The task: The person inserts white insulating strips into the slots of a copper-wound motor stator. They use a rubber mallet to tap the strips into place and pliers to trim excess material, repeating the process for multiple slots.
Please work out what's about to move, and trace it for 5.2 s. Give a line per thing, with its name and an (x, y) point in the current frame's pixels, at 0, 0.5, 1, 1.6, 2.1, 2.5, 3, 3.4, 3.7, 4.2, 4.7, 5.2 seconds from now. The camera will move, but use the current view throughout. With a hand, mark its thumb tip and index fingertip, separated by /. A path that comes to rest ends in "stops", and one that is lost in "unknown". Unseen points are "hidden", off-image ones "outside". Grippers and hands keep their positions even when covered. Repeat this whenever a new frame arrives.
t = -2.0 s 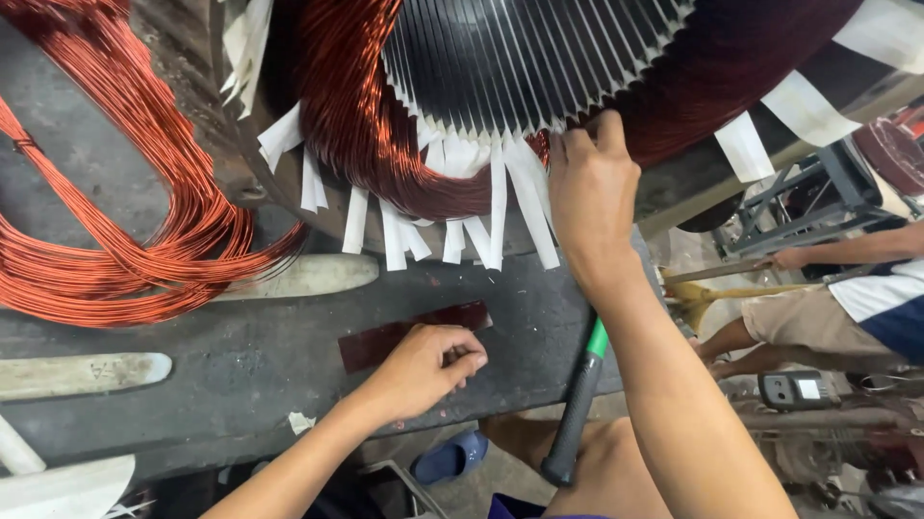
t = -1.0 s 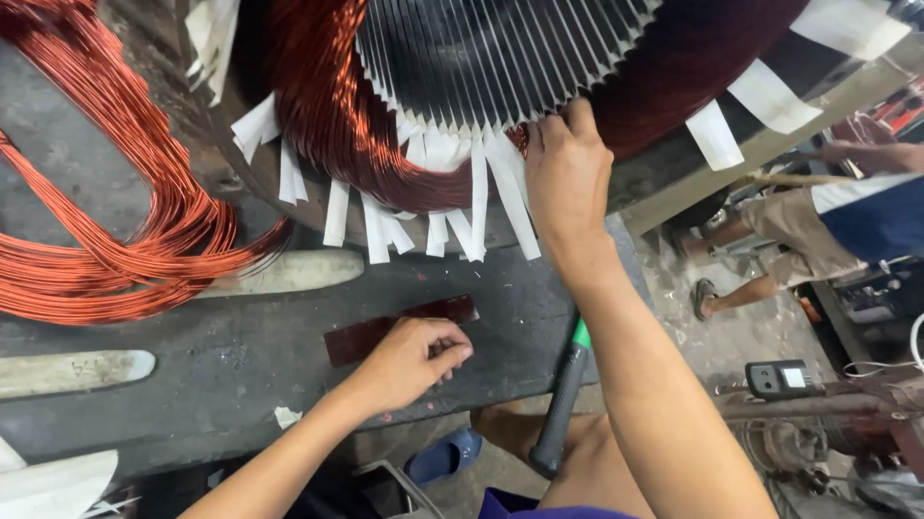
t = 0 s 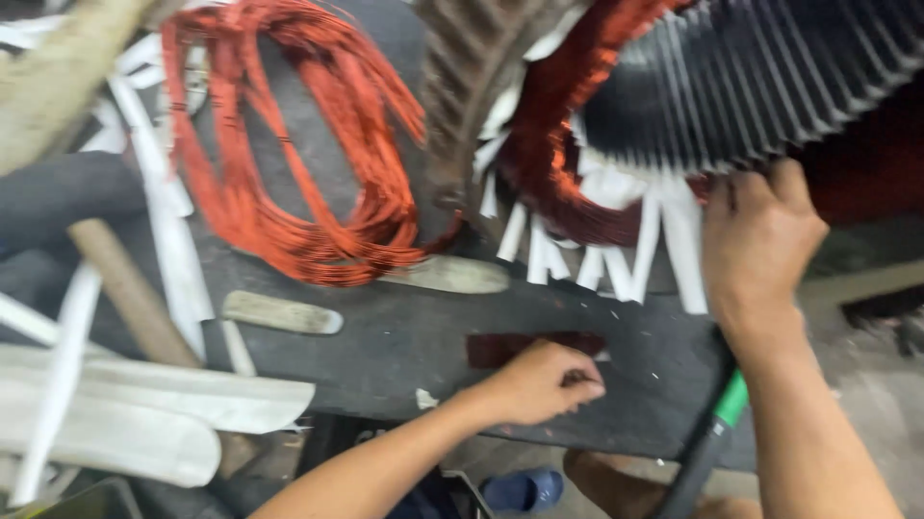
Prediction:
pliers with beige handles: hidden (198, 86) (198, 86) (189, 71) (129, 91) (245, 156) (475, 285) (771, 451) outside (831, 265) (809, 268) (803, 290)
bundle of copper wire coils: (296, 144) (296, 144) (296, 144) (296, 144) (283, 152) (305, 156) (378, 212) stops
long white insulating strip: hidden hidden (734, 206) (734, 214) (729, 232) (743, 238) (796, 241) (796, 241) (792, 360) (752, 327) (762, 341) (755, 351)
left hand: (604, 391)/(600, 395) (439, 235)/(463, 244) (169, 127)/(132, 116) (134, 127)/(139, 129) (71, 87)/(54, 102) (189, 107)/(184, 107) (491, 88)/(450, 118) (843, 348)/(710, 351) (752, 231)/(757, 189) (746, 250)/(746, 214) (757, 260)/(742, 220) (741, 250)/(738, 203)
right hand: (730, 180)/(736, 198) (719, 184)/(730, 175) (724, 184)/(731, 177) (717, 193)/(730, 184) (709, 226)/(731, 195) (721, 235)/(745, 205) (733, 358)/(741, 288) outside/(629, 427) (902, 402)/(862, 330) (812, 294)/(777, 263) (781, 289)/(775, 293) (764, 304)/(756, 298)

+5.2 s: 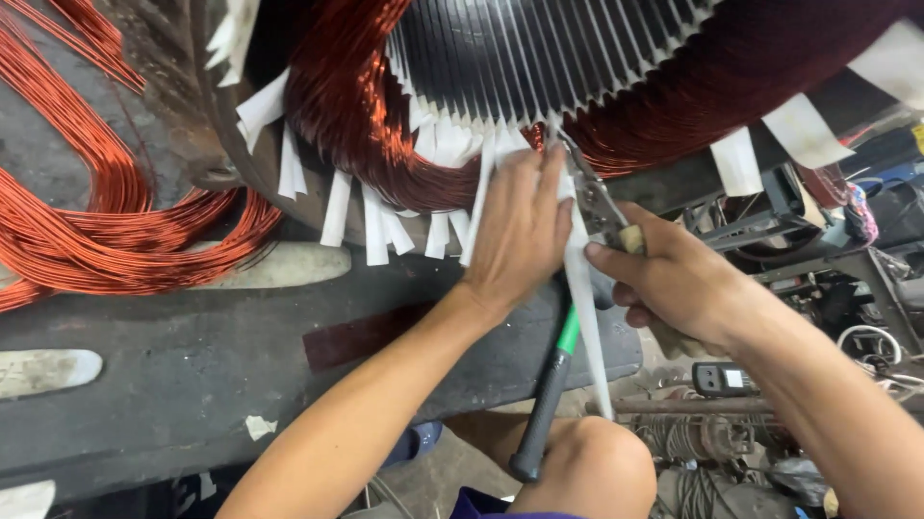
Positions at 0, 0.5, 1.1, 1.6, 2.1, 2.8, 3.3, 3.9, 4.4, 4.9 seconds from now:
pliers with beige handles: (618, 234) (622, 255) (636, 290) (646, 330) (649, 385) (661, 438) (619, 413) (546, 370) stops
long white insulating strip: (585, 296) (565, 294) (540, 342) (610, 343) (621, 389) (628, 402) (626, 408) (622, 388) (622, 413) (671, 419)
folded white insulating strip: (556, 137) (557, 145) (564, 152) (573, 173) (575, 194) (580, 224) (586, 232) (580, 228) (554, 154) (565, 164)
left hand: (567, 198)/(562, 151) (567, 204)/(557, 160) (568, 220)/(564, 179) (564, 212)/(553, 158) (566, 214)/(552, 158) (565, 216)/(552, 159) (553, 211)/(569, 164) (572, 194)/(555, 193) (574, 158)/(552, 170) (565, 191)/(541, 173)
right hand: (590, 251)/(582, 244) (588, 264)/(573, 250) (594, 292)/(583, 274) (609, 338)/(615, 285) (617, 392)/(618, 338) (643, 463)/(627, 402) unknown

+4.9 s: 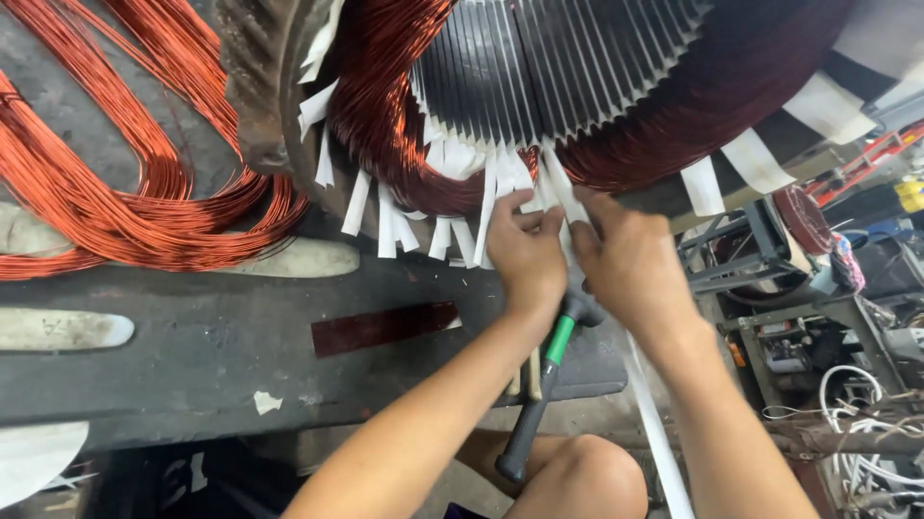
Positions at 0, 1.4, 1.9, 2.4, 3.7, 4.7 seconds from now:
long white insulating strip: (650, 418) (619, 430) (611, 427) (611, 440) (596, 407) (548, 152)
folded white insulating strip: (560, 185) (552, 176) (550, 162) (549, 164) hidden hidden
left hand: (559, 209)/(539, 193) (562, 192)/(565, 211) (550, 176)/(560, 191) (555, 171)/(554, 190) (541, 249)/(544, 242) (503, 321)/(502, 323)
right hand: (573, 226)/(570, 203) (568, 238)/(565, 214) (573, 247)/(567, 223) (573, 270)/(569, 242) (552, 182)/(545, 164) (549, 165)/(556, 174)

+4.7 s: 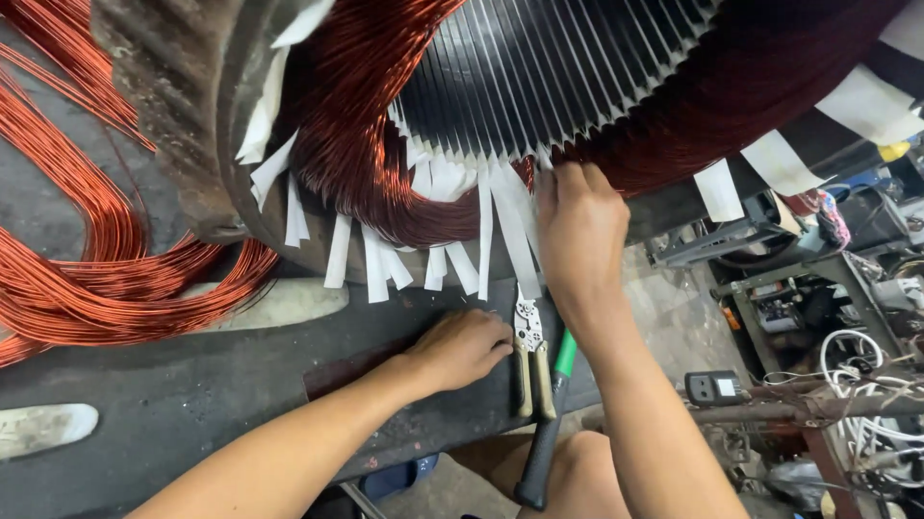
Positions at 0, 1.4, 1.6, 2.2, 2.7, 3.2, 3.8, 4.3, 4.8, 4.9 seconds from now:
pliers with beige handles: (531, 349) (531, 349) (528, 335) (534, 356) (830, 390) (864, 408) (733, 426) (660, 246) (630, 243) (634, 243)
long white insulating strip: (546, 163) (587, 275) stops
left hand: (509, 345)/(509, 346) (510, 352)/(488, 363) (512, 356)/(498, 361) (515, 334)/(511, 348) (523, 332)/(522, 331) (571, 364)/(597, 308) (643, 416)/(623, 409) (557, 305)/(536, 221) (543, 296)/(539, 223) (541, 294)/(540, 223)
right hand: (547, 175)/(555, 184) (646, 299)/(629, 307) (506, 377)/(528, 339) (548, 375)/(546, 373) (722, 437)/(746, 374) (765, 497)/(845, 387) (722, 475)/(692, 455) (658, 287)/(657, 299) (626, 286)/(622, 289) (629, 283)/(628, 289)

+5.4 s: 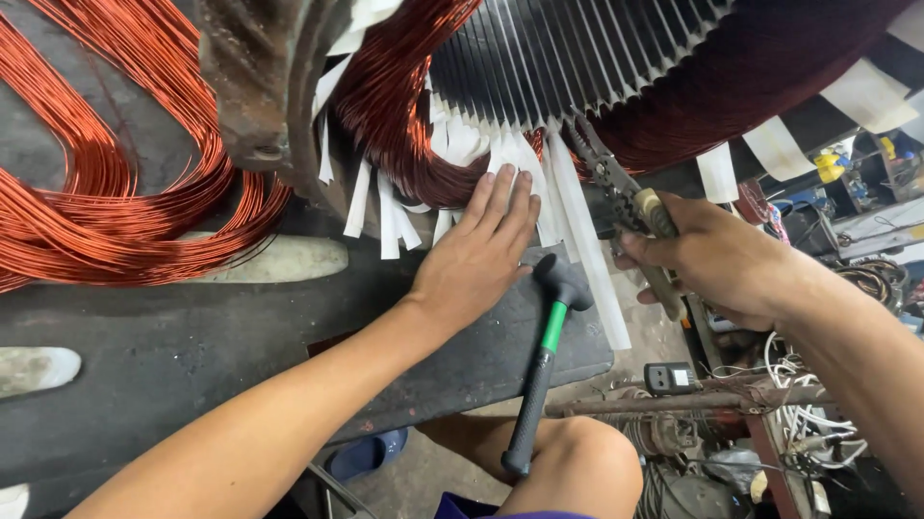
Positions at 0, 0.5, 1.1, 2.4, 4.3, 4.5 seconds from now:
pliers with beige handles: (635, 209) (626, 210) (608, 214) (672, 392) (527, 322) (527, 322)
folded white insulating strip: hidden (573, 118) (571, 129) (595, 202) (584, 199) (584, 199)
right hand: (622, 242)/(634, 264) (606, 240)/(606, 251) (594, 249)/(609, 232) (652, 435)/(657, 364) (560, 283)/(548, 268) unknown

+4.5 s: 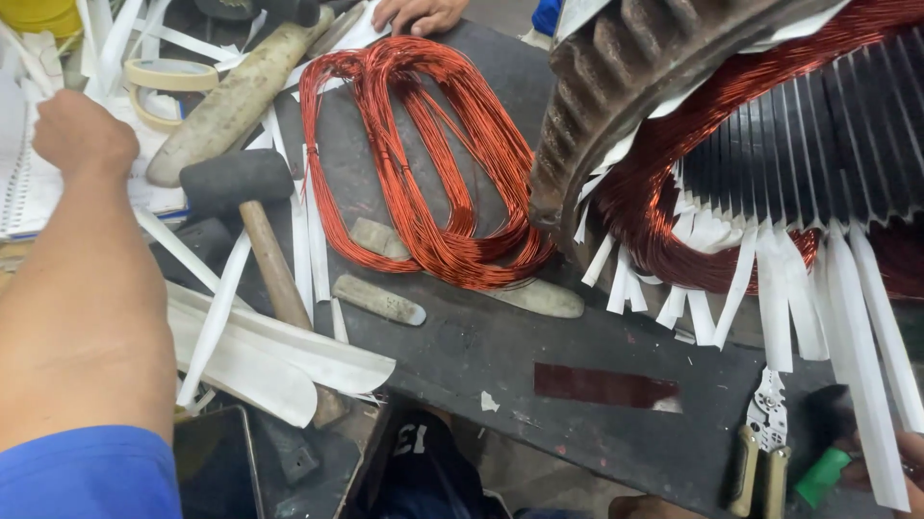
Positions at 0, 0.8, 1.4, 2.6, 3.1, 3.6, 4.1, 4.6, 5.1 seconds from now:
long white insulating strip: (29, 61) (371, 251) outside (835, 493) (826, 467) (838, 483) (857, 452) (861, 460) (849, 379)
narrow white folded strip: hidden hidden hidden (751, 432) (751, 436) (755, 431) (722, 468) (723, 448) (802, 445)

